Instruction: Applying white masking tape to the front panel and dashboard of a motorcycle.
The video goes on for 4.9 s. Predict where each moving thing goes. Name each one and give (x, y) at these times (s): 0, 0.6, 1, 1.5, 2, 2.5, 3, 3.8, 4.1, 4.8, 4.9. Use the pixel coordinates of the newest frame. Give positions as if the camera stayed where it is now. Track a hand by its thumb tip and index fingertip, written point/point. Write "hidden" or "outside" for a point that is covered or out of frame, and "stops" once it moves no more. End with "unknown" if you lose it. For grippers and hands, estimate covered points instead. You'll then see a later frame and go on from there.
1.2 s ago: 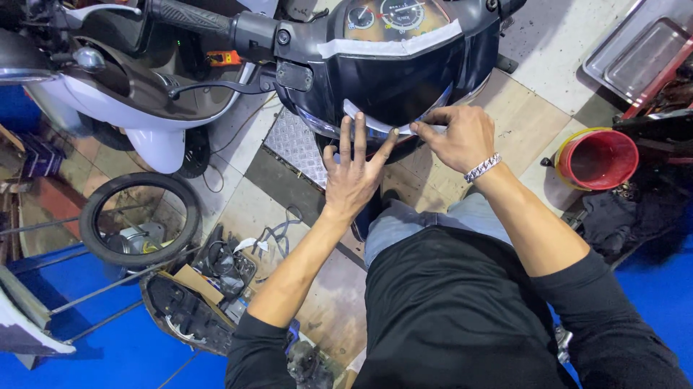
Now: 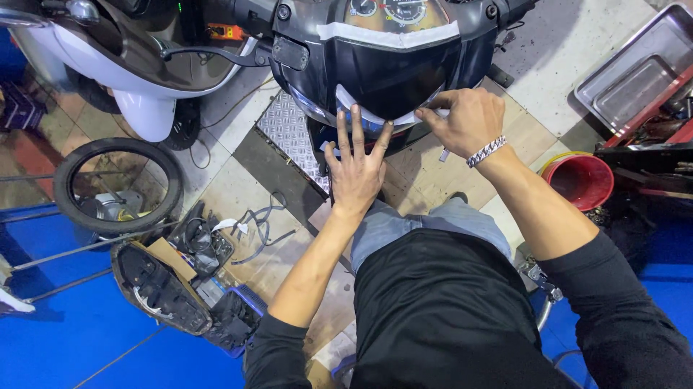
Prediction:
curved strip of white masking tape: (381, 122) (378, 121) (377, 121) (379, 121) (376, 120) (368, 122) (364, 122) (354, 131) (354, 133) (351, 137) (350, 138)
left hand: (376, 149)/(393, 120) (387, 148)/(399, 117) (385, 150)/(396, 115) (385, 150)/(397, 116) (388, 149)/(394, 116) (391, 146)/(398, 115) (387, 146)/(393, 113) (387, 142)/(397, 112) stops
right hand: (426, 114)/(431, 111) (419, 113)/(426, 109) (431, 115)/(437, 111) (435, 105)/(440, 101) (428, 99)/(435, 94) (417, 102)/(427, 96) (426, 101)/(433, 93) (414, 99)/(428, 89) (418, 100)/(427, 90) (421, 103)/(431, 101) (420, 103)/(430, 100)

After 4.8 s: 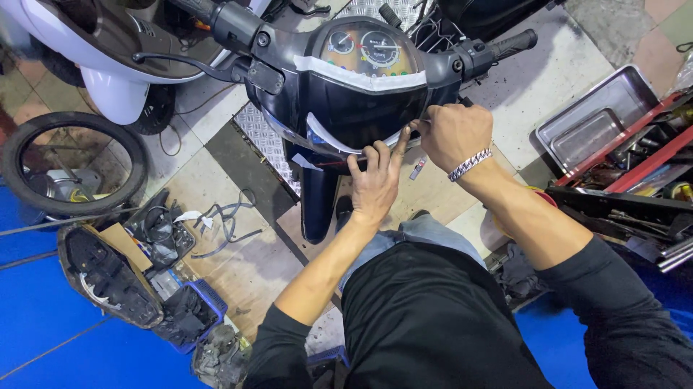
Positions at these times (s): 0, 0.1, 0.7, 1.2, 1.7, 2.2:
curved strip of white masking tape: (353, 150) (352, 151) (346, 152) (341, 154) (342, 162) (342, 162)
left hand: (388, 157)/(406, 129) (389, 156)/(405, 129) (391, 155)/(398, 129) (389, 154)/(397, 129) (403, 146)/(389, 135) (412, 143)/(399, 133)
right hand: (426, 127)/(434, 126) (424, 127)/(433, 126) (418, 126)/(421, 122) (415, 144)/(412, 131) (460, 199)/(460, 196) (462, 202)/(464, 200)

